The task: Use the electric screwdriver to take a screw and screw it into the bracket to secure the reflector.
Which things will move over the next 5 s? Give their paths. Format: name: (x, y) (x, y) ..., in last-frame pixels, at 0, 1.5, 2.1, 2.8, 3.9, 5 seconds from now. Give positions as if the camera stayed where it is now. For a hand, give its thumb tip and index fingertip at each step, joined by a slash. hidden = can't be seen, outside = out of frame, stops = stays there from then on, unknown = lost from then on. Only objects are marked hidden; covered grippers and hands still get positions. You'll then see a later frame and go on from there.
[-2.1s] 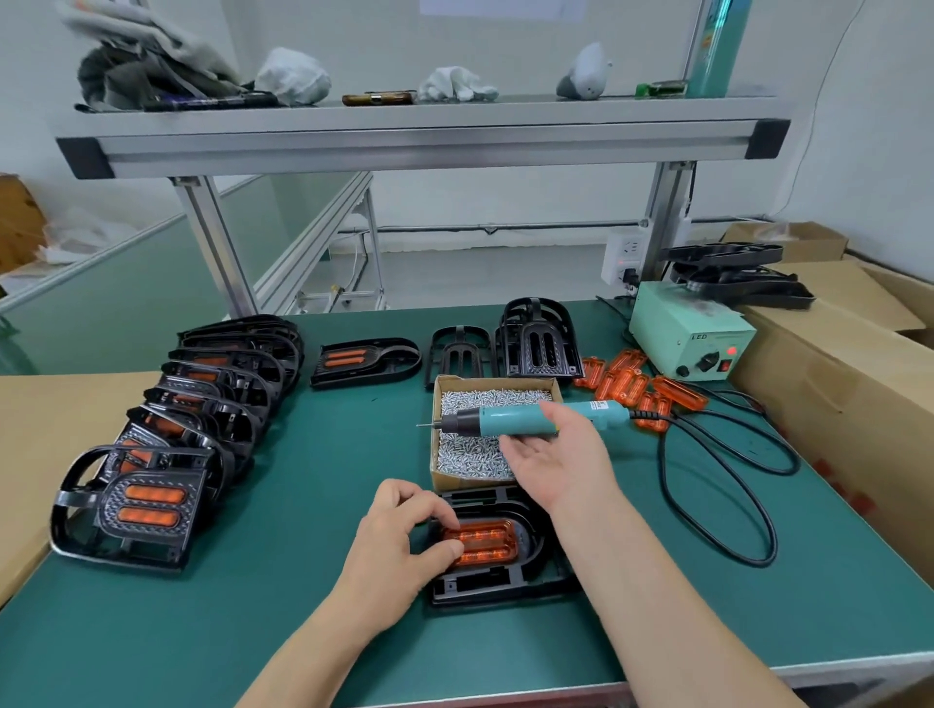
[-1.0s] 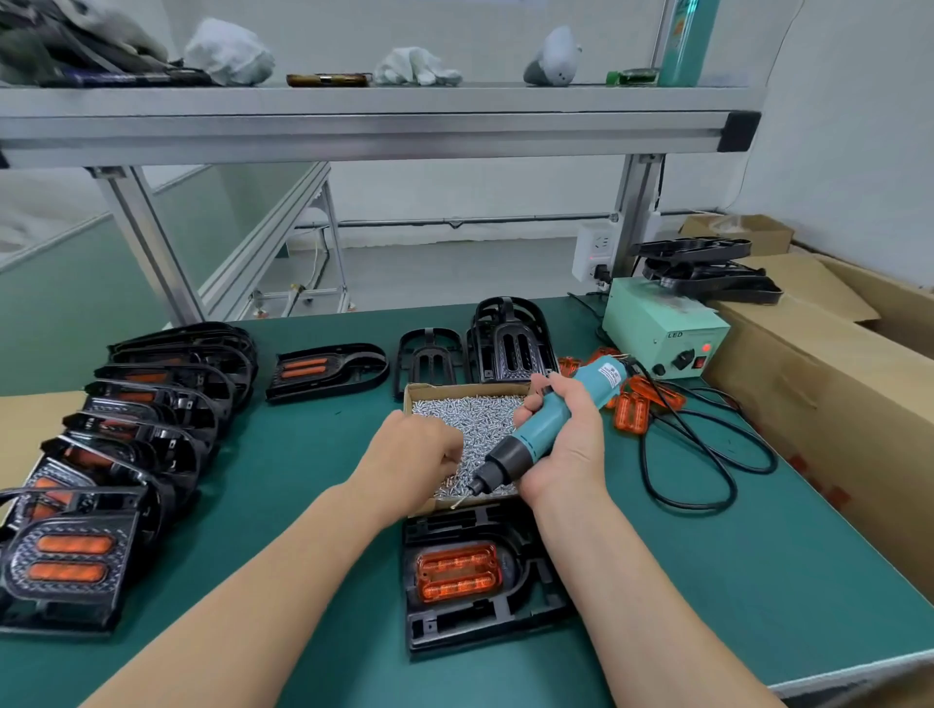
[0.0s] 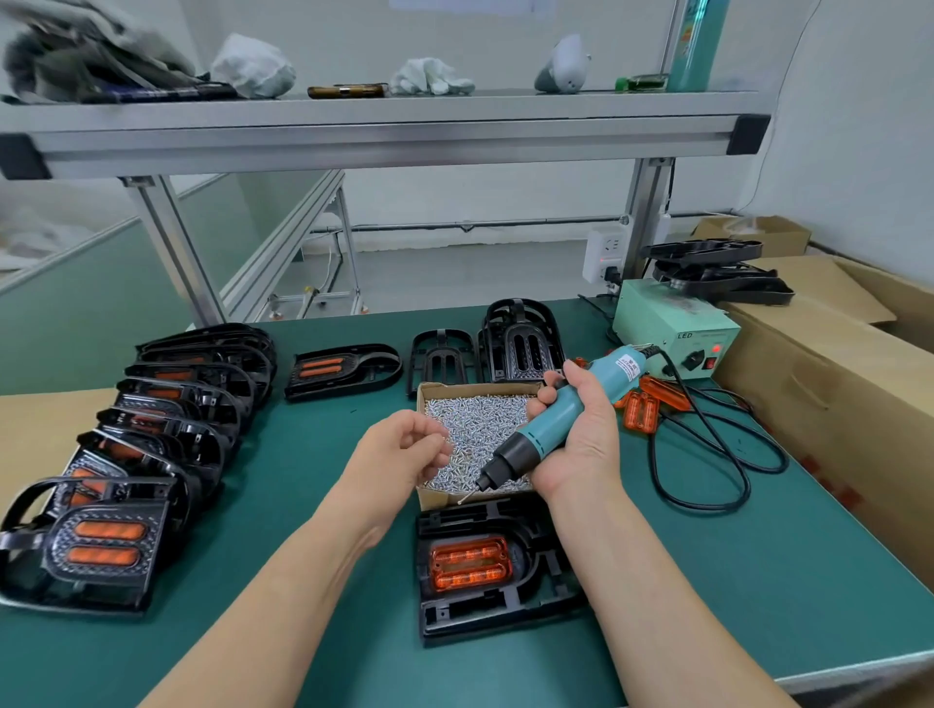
teal electric screwdriver: (563, 416) (587, 426) (591, 428) (622, 395) (570, 401) (608, 391)
small silver screw: hidden (453, 514) (459, 513) (488, 531) hidden hidden
left hand: (434, 442)/(445, 437) (455, 525)/(447, 513) (461, 523)/(458, 518) (478, 557)/(464, 483) (492, 582)/(488, 564) (467, 468)/(474, 466)
right hand: (550, 362)/(553, 372) (574, 369)/(582, 385) (575, 371)/(585, 387) (578, 354)/(592, 376) (512, 385)/(531, 400) (552, 362)/(560, 381)

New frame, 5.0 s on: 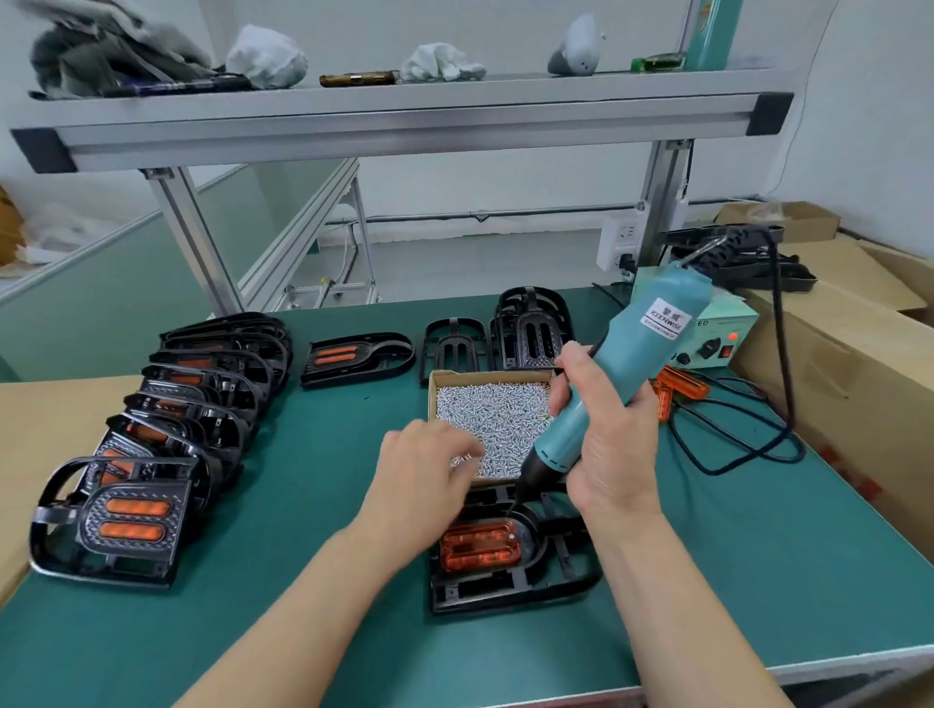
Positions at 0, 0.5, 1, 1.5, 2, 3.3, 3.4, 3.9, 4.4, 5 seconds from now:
teal electric screwdriver: (616, 374) (617, 391) (618, 392) (614, 389) (610, 396) (597, 408) (594, 403) (563, 380) (512, 396) (484, 391)
small silver screw: hidden hidden hidden (478, 493) (465, 497) (456, 507) (456, 510) (449, 527) hidden hidden
left hand: (477, 452)/(485, 449) (475, 441)/(479, 448) (471, 429)/(470, 430) (471, 500)/(475, 487) (462, 513)/(459, 498) (452, 517)/(460, 466) (451, 519)/(448, 461) (478, 595)/(417, 459) (481, 608)/(436, 497) (481, 606)/(448, 524)
right hand: (560, 345)/(568, 364) (572, 356)/(583, 375) (576, 353)/(591, 366) (586, 337)/(595, 355) (579, 342)/(588, 359) (571, 356)/(581, 375) (566, 353)/(576, 372) (516, 347)/(532, 378) (462, 376)/(475, 398) (431, 377)/(450, 409)

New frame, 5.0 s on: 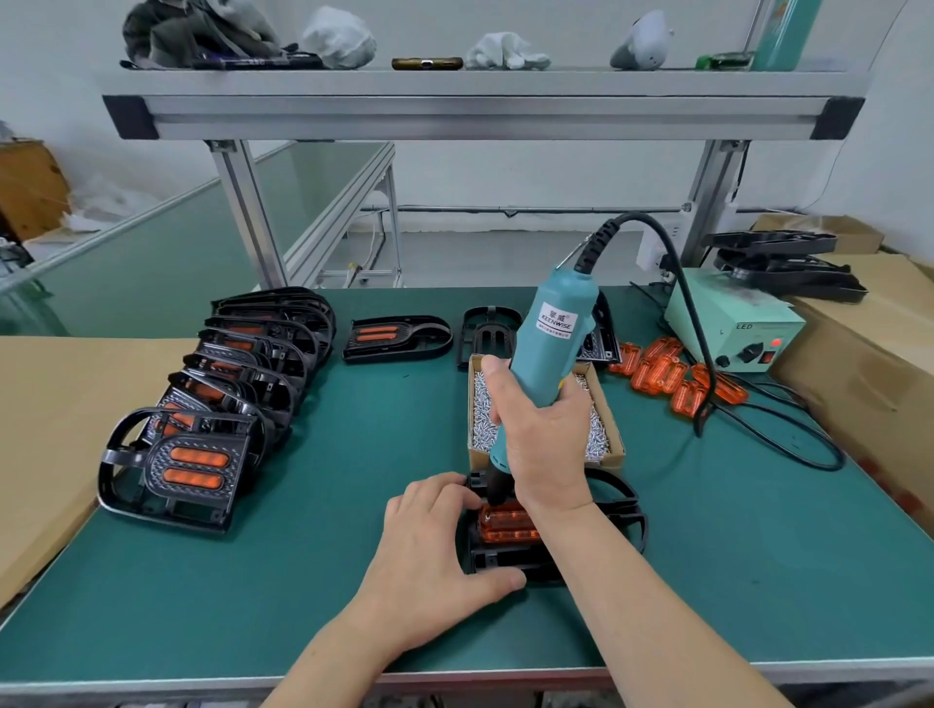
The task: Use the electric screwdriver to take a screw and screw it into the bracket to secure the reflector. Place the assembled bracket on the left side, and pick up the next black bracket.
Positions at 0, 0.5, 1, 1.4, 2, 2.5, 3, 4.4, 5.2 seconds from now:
teal electric screwdriver: (540, 374) (573, 372) (560, 369) (550, 385) stops
black bracket with orange reflector: (543, 527) (543, 527) (543, 527) (543, 527) (524, 492) (492, 408) (438, 352) (401, 331) (401, 331)
black plastic bracket: (490, 333) (490, 333) (490, 333) (490, 333) (490, 333) (490, 333) (490, 333) (490, 333) (496, 313)
left hand: (521, 580)/(487, 502) (519, 582)/(490, 505) (521, 584)/(493, 506) (525, 593)/(514, 526) (494, 465)/(467, 473) (413, 391)/(413, 412) (384, 384)/(392, 396) (486, 330)/(466, 361) (484, 306)/(474, 336)
right hand: (489, 357)/(502, 390) (529, 339)/(529, 373) (577, 342)/(562, 355) (543, 378)/(543, 378) (557, 372)/(542, 360) (547, 371)/(537, 363) (506, 340)/(509, 340) (487, 394)/(494, 415) (492, 394)/(495, 414)

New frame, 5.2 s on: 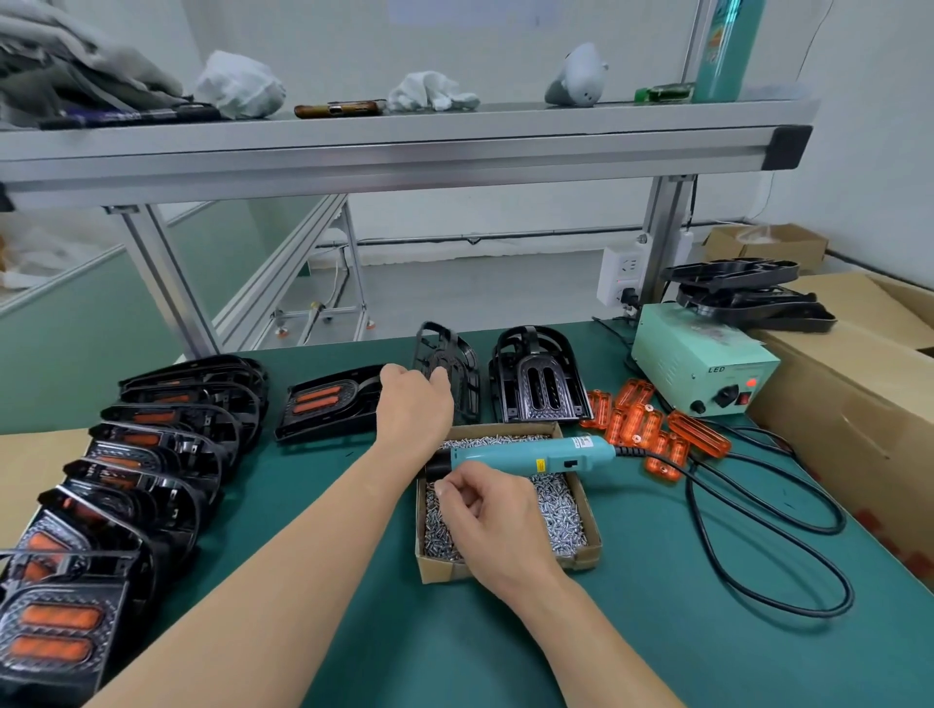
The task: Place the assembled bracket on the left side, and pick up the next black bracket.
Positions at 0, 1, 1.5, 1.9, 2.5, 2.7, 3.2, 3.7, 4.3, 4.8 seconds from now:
black plastic bracket: (447, 371) (478, 461) (479, 537) (490, 612) (519, 697) (519, 680) stops
orange reflector: (699, 434) (699, 434) (699, 434) (699, 434) (699, 434) (699, 434) (688, 430) (637, 431) (517, 601) (518, 694)
left hand: (431, 367)/(424, 398) (389, 564)/(386, 480) (397, 692)/(384, 648) outside/(372, 557) outside/(437, 676) outside/(438, 659) outside/(433, 655) (460, 699)/(436, 627) (512, 663)/(489, 564) (482, 692)/(496, 620)
right hand: (442, 478)/(446, 504) (625, 390)/(541, 419) (568, 518)/(569, 506) (597, 616)/(574, 572) (621, 636)/(608, 583) (696, 450)/(685, 431) (713, 448)/(700, 433) (657, 448)/(653, 443) (561, 605)/(549, 596) (536, 631)/(469, 584)

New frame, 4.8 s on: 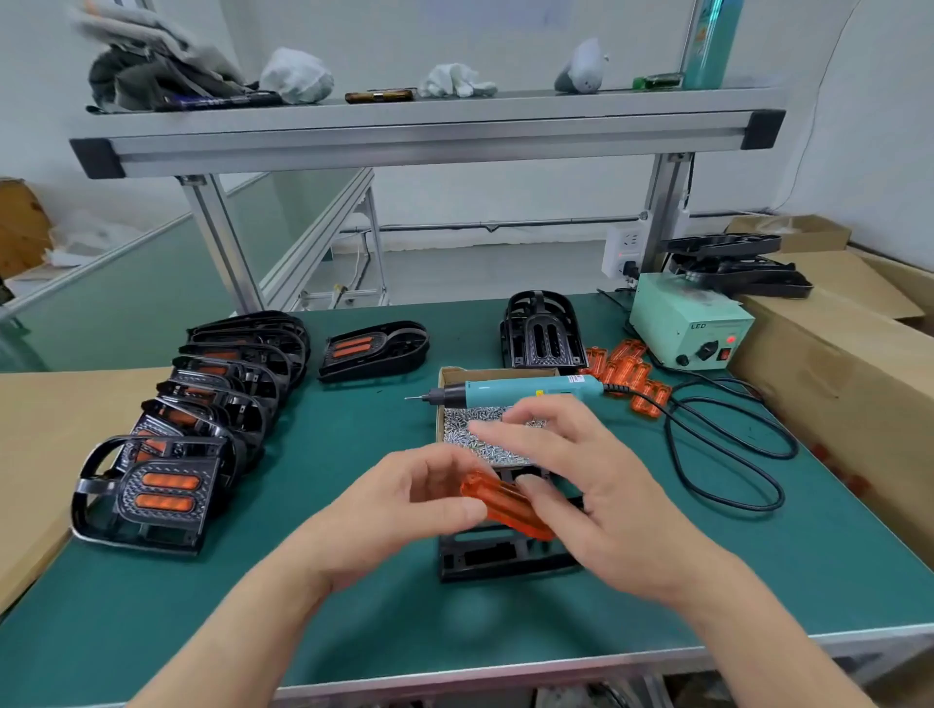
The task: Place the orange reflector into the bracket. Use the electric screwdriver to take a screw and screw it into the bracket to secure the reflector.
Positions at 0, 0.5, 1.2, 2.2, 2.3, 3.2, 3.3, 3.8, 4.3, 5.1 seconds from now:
teal electric screwdriver: (517, 391) (517, 391) (517, 391) (520, 395) (526, 391) (584, 384) (585, 385) (583, 386) (579, 406) (576, 406)
orange reflector: (509, 505) (494, 447) (485, 511) (490, 522) stops
small silver screw: hidden hidden hidden hidden hidden hidden hidden (483, 453) (462, 482) (464, 498)
left hand: (484, 507)/(497, 478) (496, 454)/(493, 429) (464, 516)/(459, 510) (457, 463)/(451, 473) (455, 445)/(466, 452) (481, 424)/(497, 419) (478, 420)/(495, 419) (483, 468)/(483, 456) (458, 496)/(458, 479) (453, 507)/(474, 450)
right hand: (524, 477)/(477, 435) (512, 434)/(512, 424) (498, 500)/(511, 498) (519, 361)/(512, 382) (533, 360)/(523, 380) (590, 331)/(575, 349) (581, 333)/(572, 350) (574, 339)/(579, 353) (566, 357)/(575, 372) (557, 364)/(566, 380)

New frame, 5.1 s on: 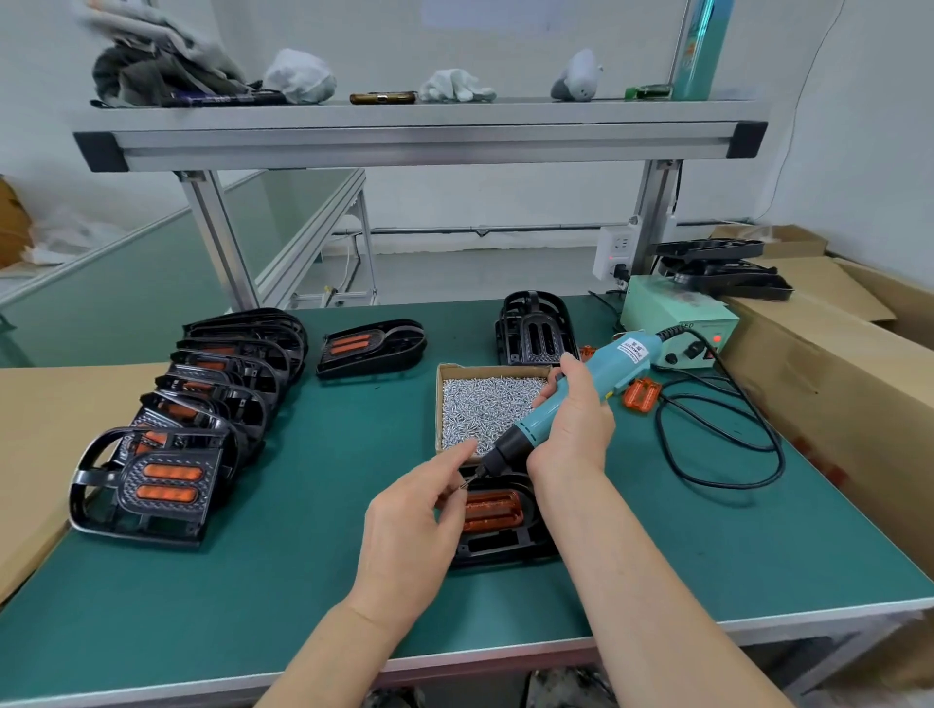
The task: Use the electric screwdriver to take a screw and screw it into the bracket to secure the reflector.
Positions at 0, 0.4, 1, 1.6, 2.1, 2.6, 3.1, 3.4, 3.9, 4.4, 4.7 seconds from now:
teal electric screwdriver: (572, 397) (577, 398) (605, 382) (618, 366) (611, 358) (596, 367) (566, 369) (566, 363) (553, 365) (582, 353) (578, 382)
small silver screw: (466, 483) (473, 483) (488, 482) (511, 485) (522, 486) hidden hidden hidden hidden hidden hidden
left hand: (455, 493)/(476, 437) (466, 491)/(480, 434) (501, 523)/(491, 506) (502, 515)/(503, 518) (498, 512)/(503, 520) (499, 514)/(502, 519) (499, 513)/(500, 518) (499, 513)/(502, 519) (497, 514)/(503, 522) (494, 509)/(500, 526) (455, 427)/(466, 416)
right hand: (554, 356)/(562, 373) (557, 359)/(565, 373) (578, 343)/(589, 356) (587, 333)/(599, 351) (571, 330)/(586, 354) (553, 342)/(565, 368) (523, 345)/(531, 368) (521, 346)/(532, 364) (509, 354)/(523, 374) (546, 317)/(557, 333) (567, 337)/(564, 359)

